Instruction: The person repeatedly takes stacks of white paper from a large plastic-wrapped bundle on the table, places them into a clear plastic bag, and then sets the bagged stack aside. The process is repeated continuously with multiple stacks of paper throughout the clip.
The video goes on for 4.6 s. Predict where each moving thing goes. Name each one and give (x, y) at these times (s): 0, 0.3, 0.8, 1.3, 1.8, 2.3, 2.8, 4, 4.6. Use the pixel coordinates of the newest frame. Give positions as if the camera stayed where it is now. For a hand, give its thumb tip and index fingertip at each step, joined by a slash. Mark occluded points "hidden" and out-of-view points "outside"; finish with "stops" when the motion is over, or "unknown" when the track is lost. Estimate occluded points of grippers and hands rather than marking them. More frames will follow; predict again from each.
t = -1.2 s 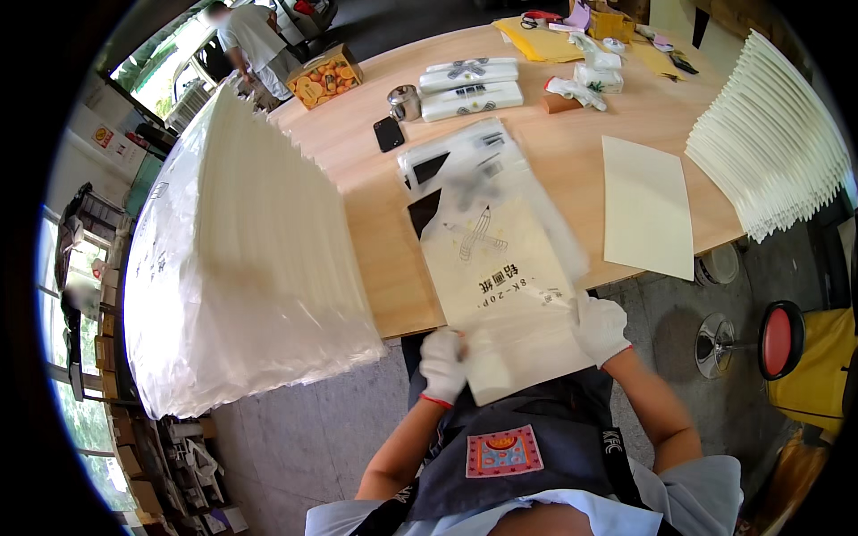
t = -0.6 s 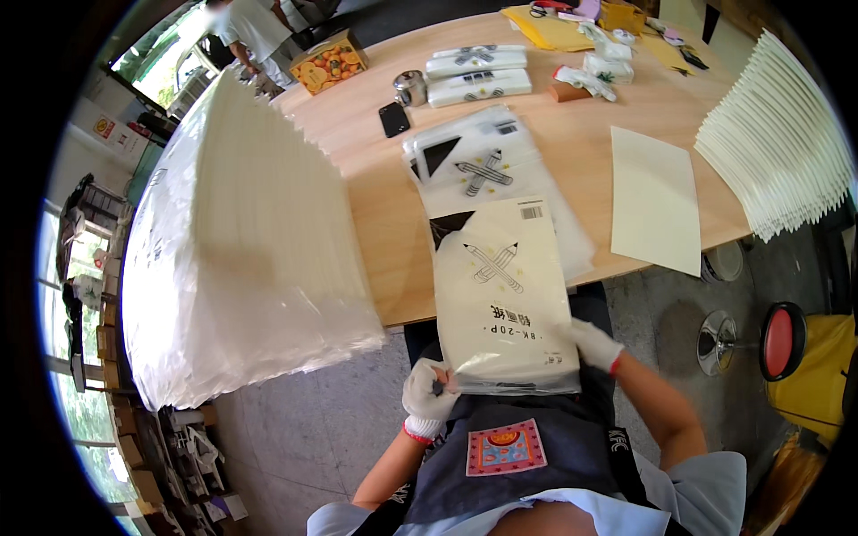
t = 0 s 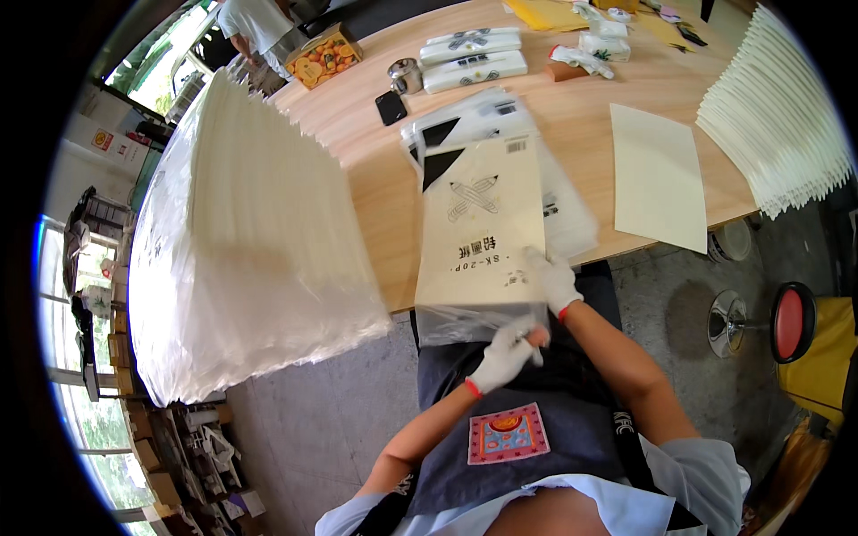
paper stack in printed clear bag: (481, 234) (506, 244) (399, 180) (156, 232) (155, 218) stops
cream paper stack: (658, 176) (658, 176) (658, 176) (658, 176) (658, 176) (658, 176) (658, 176) (660, 197) (612, 241)
clear plastic bag with pencil print: (489, 134) (489, 134) (489, 134) (489, 134) (508, 188) (505, 191) (502, 203) (492, 212) (494, 218)
left hand: (540, 340)/(542, 344) (436, 322)/(441, 324) (396, 336)/(372, 330) (150, 366)/(144, 349) (512, 264)/(509, 259) (517, 231)/(513, 231) (472, 157)/(471, 150) (569, 220)/(578, 230) (588, 293)/(583, 251)
right hand: (533, 248)/(533, 248) (582, 341)/(584, 342) (504, 245)/(487, 242) (181, 188)/(229, 204) (550, 246)/(546, 261) (556, 267)/(551, 281) (549, 233)/(552, 247) (681, 258)/(674, 258) (611, 260)/(608, 250)

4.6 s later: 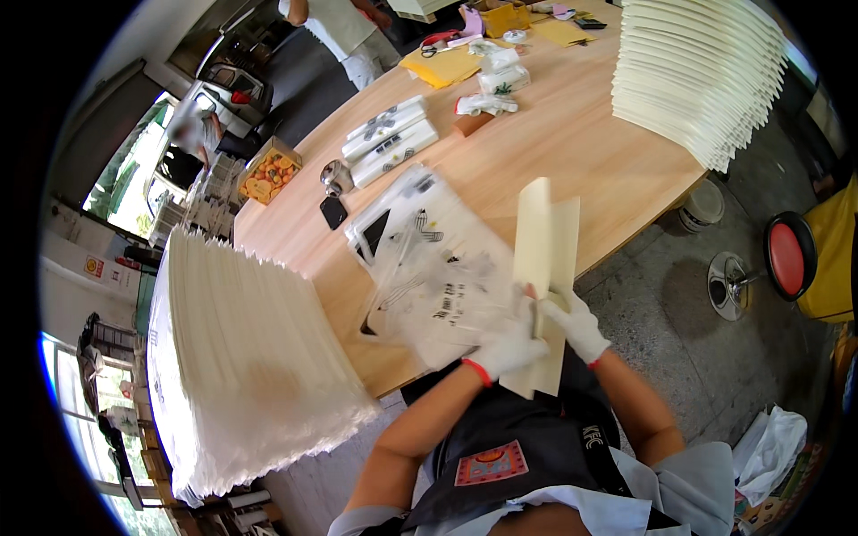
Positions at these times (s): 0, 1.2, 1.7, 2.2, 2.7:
cream paper stack: (543, 281) (435, 283) (455, 340) (460, 353) (441, 313)
clear plastic bag with pencil print: (440, 292) (418, 281) (430, 311) (460, 356) (441, 320)
left hand: (539, 336)/(525, 297) (508, 336)/(526, 318) (483, 375)/(482, 366) (453, 455)/(444, 459) (392, 428)/(381, 414)
right hand: (553, 296)/(552, 285) (458, 316)/(451, 287) (527, 311)/(530, 294) (566, 426)/(584, 420) (488, 329)/(483, 326)

